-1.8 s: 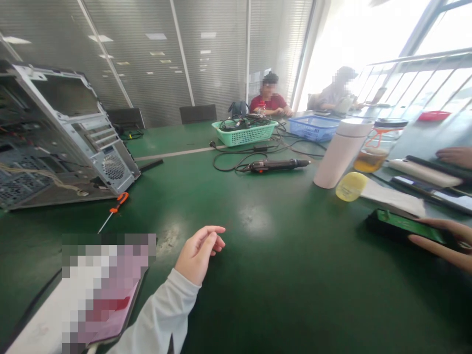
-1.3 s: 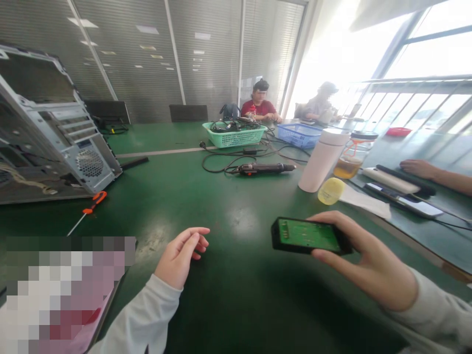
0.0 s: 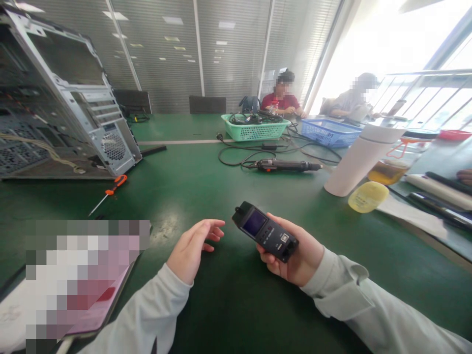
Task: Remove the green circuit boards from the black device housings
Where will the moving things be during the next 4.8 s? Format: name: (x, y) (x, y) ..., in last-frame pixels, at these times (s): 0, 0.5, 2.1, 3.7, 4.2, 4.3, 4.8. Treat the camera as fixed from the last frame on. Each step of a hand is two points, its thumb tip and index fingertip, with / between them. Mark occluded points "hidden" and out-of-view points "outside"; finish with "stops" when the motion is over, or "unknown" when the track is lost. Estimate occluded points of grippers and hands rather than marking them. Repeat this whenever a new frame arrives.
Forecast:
black device housing: (265, 232) (262, 233) (247, 251) (347, 227) (375, 244) (380, 247) (443, 283)
green circuit board with display: (264, 232) hidden (243, 234) (195, 212) (196, 213) (198, 214) (221, 220)
left hand: (211, 219)/(224, 225) (213, 219)/(224, 226) (223, 229)/(221, 227) (190, 212)/(208, 214) (192, 212)/(211, 216) (194, 213)/(213, 218) (214, 217)/(226, 226)
right hand: (265, 218)/(257, 237) (261, 213)/(253, 232) (247, 249)/(249, 233) (354, 214)/(343, 220) unknown

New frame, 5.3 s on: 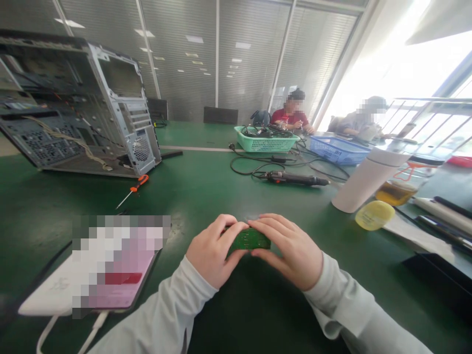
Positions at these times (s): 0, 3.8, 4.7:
black device housing: (441, 281) (401, 268) (262, 231)
green circuit board with display: (249, 239) (400, 260) (253, 228)
left hand: (243, 245)/(246, 226) (232, 231)/(238, 228) (237, 228)/(233, 217)
right hand: (252, 249)/(248, 223) (396, 275)/(405, 257) (258, 237)/(259, 227)

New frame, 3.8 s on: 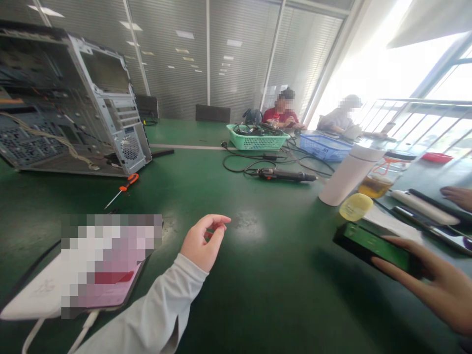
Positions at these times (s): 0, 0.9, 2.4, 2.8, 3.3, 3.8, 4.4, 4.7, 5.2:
black device housing: (378, 254) (249, 228) (248, 236) (254, 232) (259, 231) (260, 236) (258, 242) (262, 247) (260, 241)
green circuit board with display: (378, 247) (245, 223) (242, 239) (247, 236) (253, 233) (254, 237) (253, 236) (251, 245) (251, 240)
left hand: (224, 226)/(230, 223) (229, 224)/(226, 214) (221, 213)/(220, 248) (237, 226)/(230, 227) (234, 245)/(238, 227) (239, 242)/(237, 232) (240, 237)/(235, 231) (243, 252)/(240, 240) (246, 249)/(244, 229)
right hand: (374, 260)/(382, 244) (249, 232)/(251, 222) (256, 224)/(260, 250) (259, 217)/(252, 230) (256, 246)/(254, 224) (258, 249)/(255, 229) (253, 247)/(252, 233) (254, 254)/(251, 238) (252, 255)/(250, 223)

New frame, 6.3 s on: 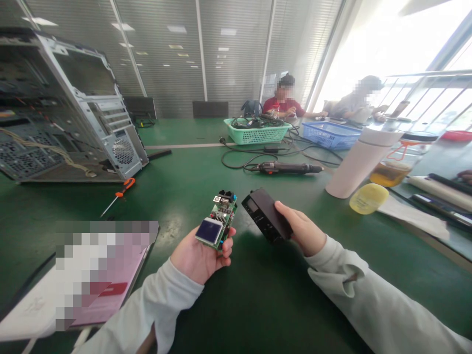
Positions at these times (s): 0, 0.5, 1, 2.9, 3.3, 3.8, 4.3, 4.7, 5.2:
black device housing: (267, 216) (272, 219) (257, 216) (447, 271) stops
green circuit board with display: (218, 220) (217, 218) (215, 216) (231, 221) (229, 223) (237, 234) stops
left hand: (216, 221)/(233, 233) (210, 219)/(230, 225) (205, 219)/(226, 221) (230, 232)/(237, 229) (220, 217)/(231, 231) (226, 229)/(234, 245) (227, 227)/(236, 245) (225, 225)/(234, 249) (228, 230)/(237, 252)
right hand: (271, 201)/(266, 219) (268, 211)/(254, 229) (260, 226)/(255, 206) (323, 258)/(318, 222) (239, 224)/(242, 197) (238, 240)/(242, 212) (243, 236)/(240, 204) (244, 242)/(240, 204) (245, 238)/(241, 206)

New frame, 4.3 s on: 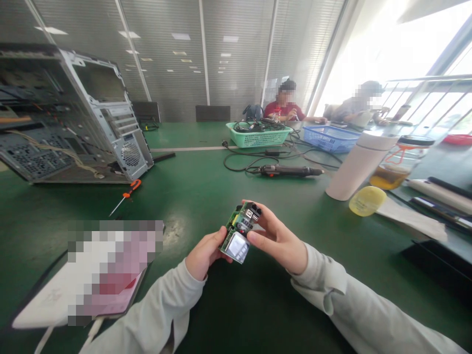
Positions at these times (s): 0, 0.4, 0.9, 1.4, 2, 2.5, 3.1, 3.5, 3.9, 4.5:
green circuit board with display: (241, 232) (240, 234) (241, 234) (243, 237) (243, 241) (242, 237) (245, 236) (246, 241) (244, 243) (247, 250)
left hand: (230, 225)/(239, 243) (228, 224)/(237, 247) (232, 228)/(239, 249) (231, 230)/(241, 250) (240, 247)/(238, 235) (237, 245)/(237, 223) (239, 247)/(236, 230) (235, 250)/(238, 234) (235, 249)/(237, 239) (233, 241)/(236, 245)
right hand: (246, 234)/(243, 204) (246, 239)/(243, 204) (247, 235)/(244, 206) (245, 240)/(243, 207) (247, 239)/(241, 215) (242, 248)/(246, 225) (245, 246)/(244, 228) (246, 243)/(243, 232) (246, 243)/(241, 238) (244, 237)/(242, 244)

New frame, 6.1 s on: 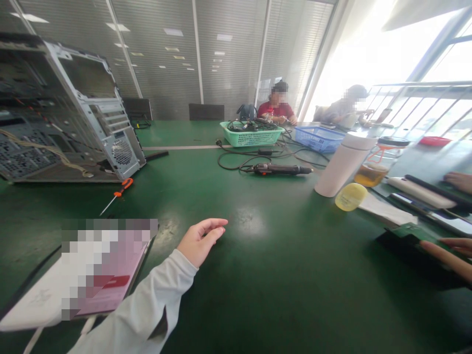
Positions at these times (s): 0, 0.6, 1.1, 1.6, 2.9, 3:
black device housing: (414, 256) (366, 243) (344, 237) (241, 229) stops
green circuit board with display: hidden hidden (342, 231) (238, 226) (240, 217) (241, 217)
left hand: (225, 228)/(228, 224) (225, 229)/(228, 225) (226, 231)/(229, 226) (221, 228)/(226, 218) (226, 243)/(228, 212) (226, 243)/(228, 211)

